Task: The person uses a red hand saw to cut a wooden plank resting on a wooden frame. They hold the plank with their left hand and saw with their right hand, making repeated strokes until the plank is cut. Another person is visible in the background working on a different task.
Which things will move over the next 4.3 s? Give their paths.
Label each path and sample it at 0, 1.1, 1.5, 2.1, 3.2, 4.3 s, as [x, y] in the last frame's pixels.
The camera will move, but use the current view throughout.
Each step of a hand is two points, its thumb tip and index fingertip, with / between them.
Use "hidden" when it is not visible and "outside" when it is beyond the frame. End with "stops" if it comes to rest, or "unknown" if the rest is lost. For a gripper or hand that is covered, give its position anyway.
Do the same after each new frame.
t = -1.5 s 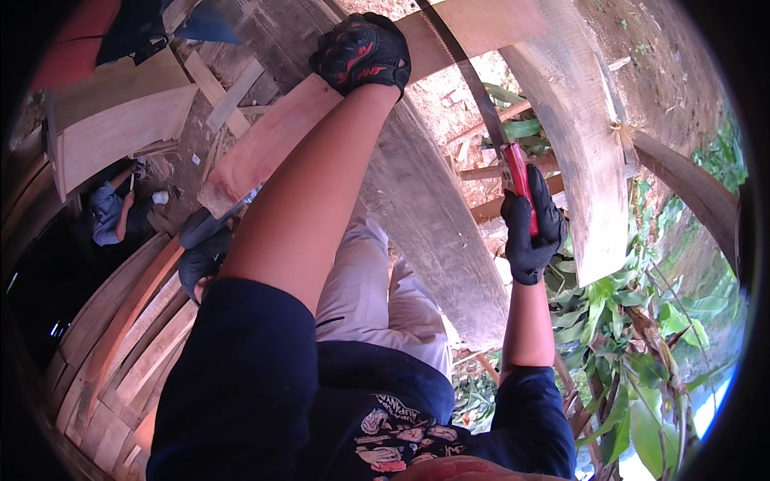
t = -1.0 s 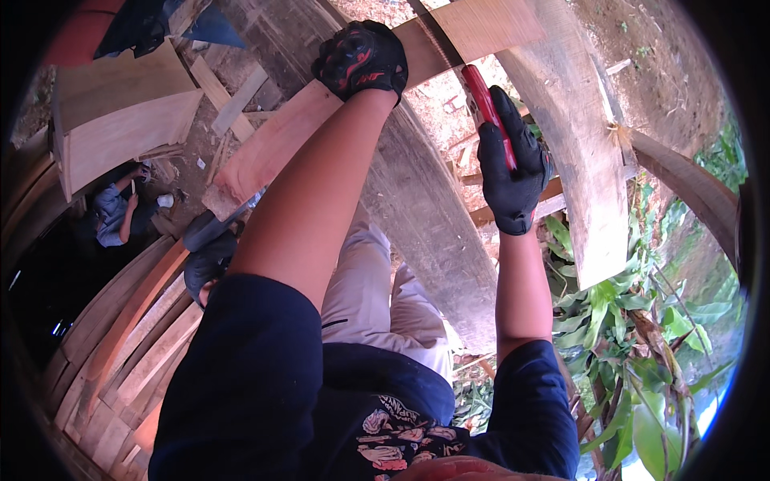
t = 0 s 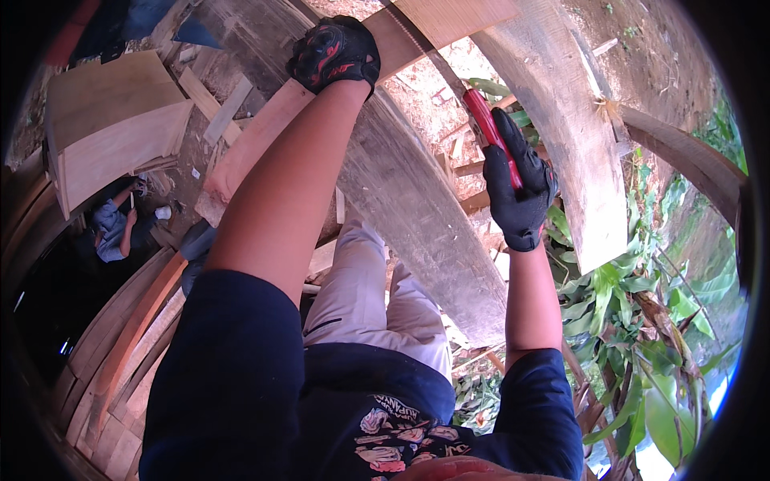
red-handled hand saw: [455, 82] [462, 104] [458, 76] [420, 40] [454, 73] [487, 140]
reddish wooden plank: [289, 106] [294, 113] [294, 110] [307, 115] stops
left hand: [360, 51]/[335, 40] [350, 38]/[335, 40] [357, 44]/[333, 40] [360, 47]/[342, 45] [362, 38]/[353, 49] [361, 33]/[352, 47]
right hand: [489, 152]/[497, 117] [497, 178]/[504, 145] [498, 143]/[505, 107] [468, 101]/[475, 62] [503, 174]/[520, 117] [537, 281]/[568, 220]

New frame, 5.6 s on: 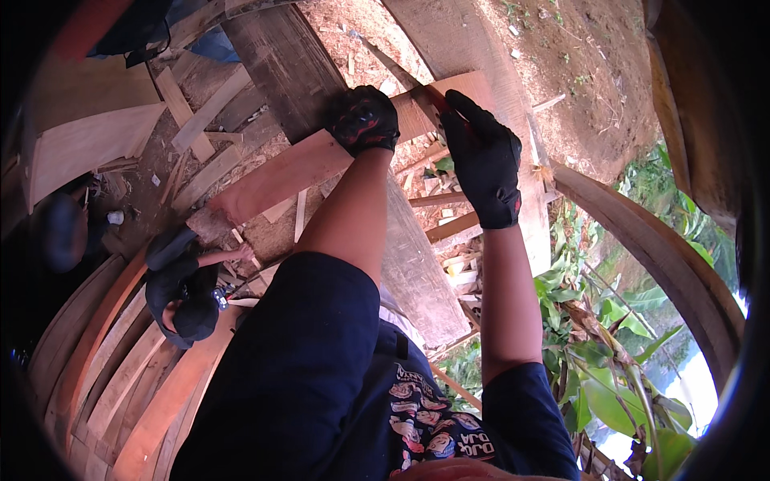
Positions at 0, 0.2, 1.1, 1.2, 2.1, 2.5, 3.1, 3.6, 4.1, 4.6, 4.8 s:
red-handled hand saw: [423, 96] [428, 127] [472, 347] [464, 348] [443, 324] [443, 323] [457, 317] [459, 244] [438, 140] [428, 117] [427, 116]
reddish wooden plank: [318, 156] [316, 154] [323, 145] [321, 144] [360, 135] [380, 88] [306, 130] [319, 138] [314, 148] stops
left hand: [370, 99]/[358, 100] [368, 95]/[354, 99] [403, 105]/[373, 87] [411, 139]/[383, 89] [396, 137]/[384, 80] [386, 98]/[378, 72] [389, 136]/[385, 120] [385, 151]/[384, 144] [389, 155]/[388, 142] stops
right hand: [446, 115]/[452, 96] [437, 168]/[445, 137] [451, 406]/[472, 388] [441, 408]/[463, 392] [428, 376]/[450, 356] [428, 374]/[450, 354] [441, 384]/[470, 364] [472, 291]/[487, 263] [450, 165]/[464, 152] [443, 135]/[455, 130] [443, 133]/[453, 130]

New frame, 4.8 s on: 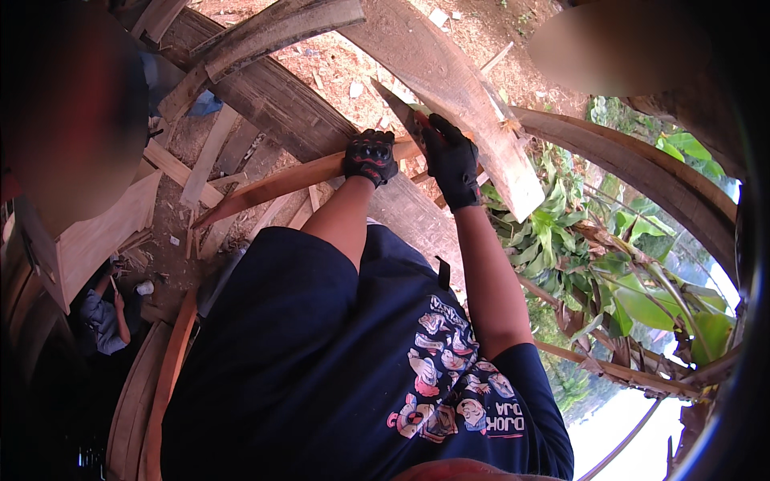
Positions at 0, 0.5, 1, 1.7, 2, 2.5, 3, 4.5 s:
red-handled hand saw: [410, 119] [409, 121] [408, 123] [413, 126] [414, 133] [448, 201] [485, 264] [418, 127]
right hand: [426, 129]/[432, 122] [423, 130]/[430, 124] [421, 139]/[422, 124] [431, 143]/[433, 133] [432, 154]/[429, 135] [467, 245]/[470, 219] [493, 329]/[503, 306] [438, 138]/[439, 129]

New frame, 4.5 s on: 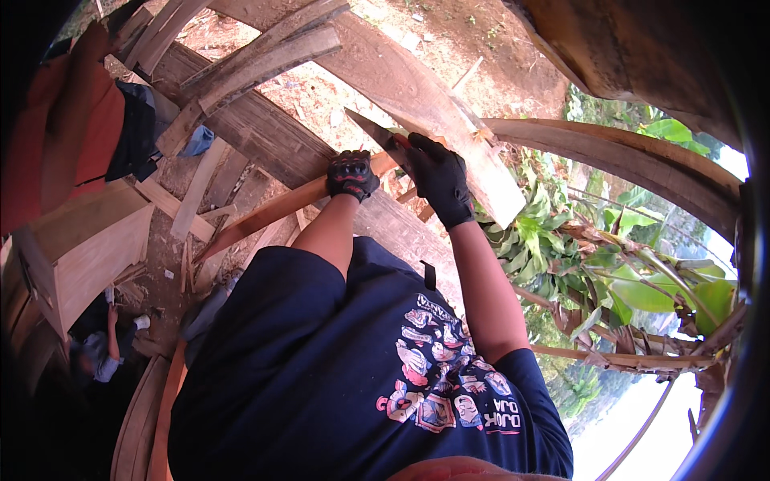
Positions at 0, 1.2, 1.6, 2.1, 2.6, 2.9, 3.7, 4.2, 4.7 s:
red-handled hand saw: [391, 143] [413, 181] [449, 252] [452, 228] [398, 149] [389, 141] [423, 189] [414, 172] [440, 202]
right hand: [410, 150]/[411, 143] [431, 200]/[429, 183] [475, 304]/[476, 280] [472, 266]/[477, 244] [423, 157]/[423, 146] [401, 141]/[404, 133] [446, 219]/[442, 197] [438, 195]/[440, 175] [472, 238]/[466, 210]

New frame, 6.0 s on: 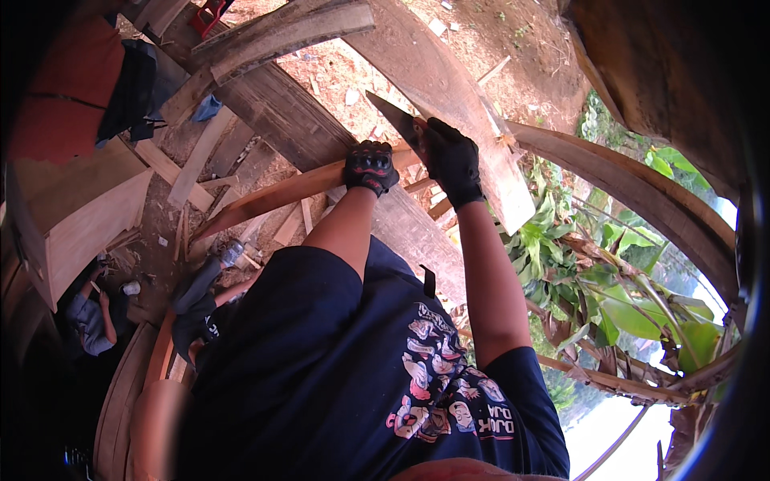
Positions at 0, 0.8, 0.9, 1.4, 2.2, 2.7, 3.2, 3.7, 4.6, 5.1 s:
red-handled hand saw: [407, 126] [410, 133] [412, 134] [419, 151] [524, 321] [490, 308] [501, 266] [433, 135] [420, 153] [428, 182]
reddish wooden plank: [328, 177] [328, 175] [329, 174] [326, 168] [325, 166] [316, 164] stops
left hand: [390, 167]/[383, 156] [389, 167]/[382, 153] [390, 166]/[383, 153] [386, 162]/[382, 152] [388, 155]/[377, 144] [385, 150]/[368, 136] [383, 150]/[367, 138] [386, 147]/[377, 134] [381, 147]/[377, 133] [382, 148]/[371, 130]
right hand: [423, 134]/[426, 127] [429, 144]/[432, 133] [426, 145]/[426, 134] [436, 176]/[433, 162] [526, 375]/[538, 356] [491, 350]/[500, 333] [510, 321]/[519, 295] [443, 174]/[454, 147] [431, 184]/[436, 161] [440, 222]/[444, 200]

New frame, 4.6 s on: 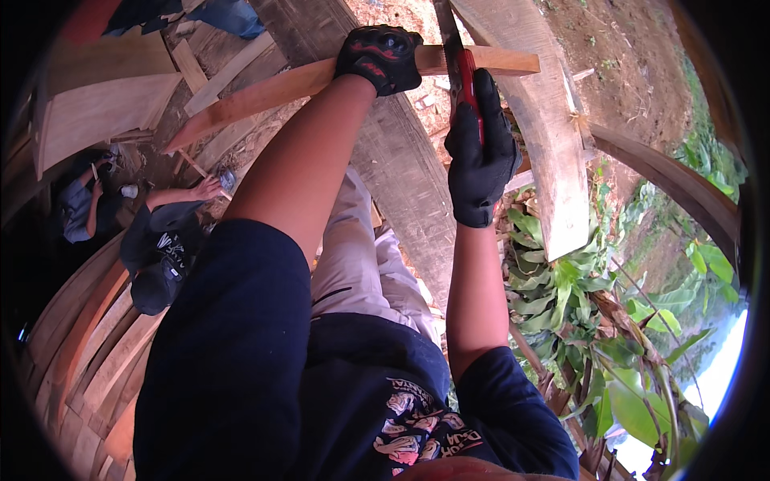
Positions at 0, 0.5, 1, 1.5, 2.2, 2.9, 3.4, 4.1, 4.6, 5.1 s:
red-handled hand saw: [455, 58] [460, 113] [473, 241] [469, 45] [458, 71] [484, 251] [456, 48] [460, 108] [498, 286] [519, 166]
reddish wooden plank: [321, 75] [318, 73] [314, 68] [322, 71] [323, 75] [319, 70] [323, 73] [317, 72] [320, 69] [352, 52]
left hand: [409, 67]/[409, 51] [411, 72]/[404, 48] [410, 73]/[404, 46] [414, 69]/[408, 47] [413, 72]/[406, 52] [409, 71]/[404, 48] [416, 72]/[410, 51] [410, 71]/[401, 51] [408, 74]/[402, 49] [402, 46]/[393, 20]
right hand: [462, 111]/[478, 81] [463, 183]/[478, 150] [468, 331]/[486, 305] [478, 99]/[495, 72] [467, 127]/[480, 96] [476, 341]/[503, 313] [460, 103]/[485, 68] [466, 175]/[482, 135] [481, 383]/[509, 360] [514, 277]/[543, 242]

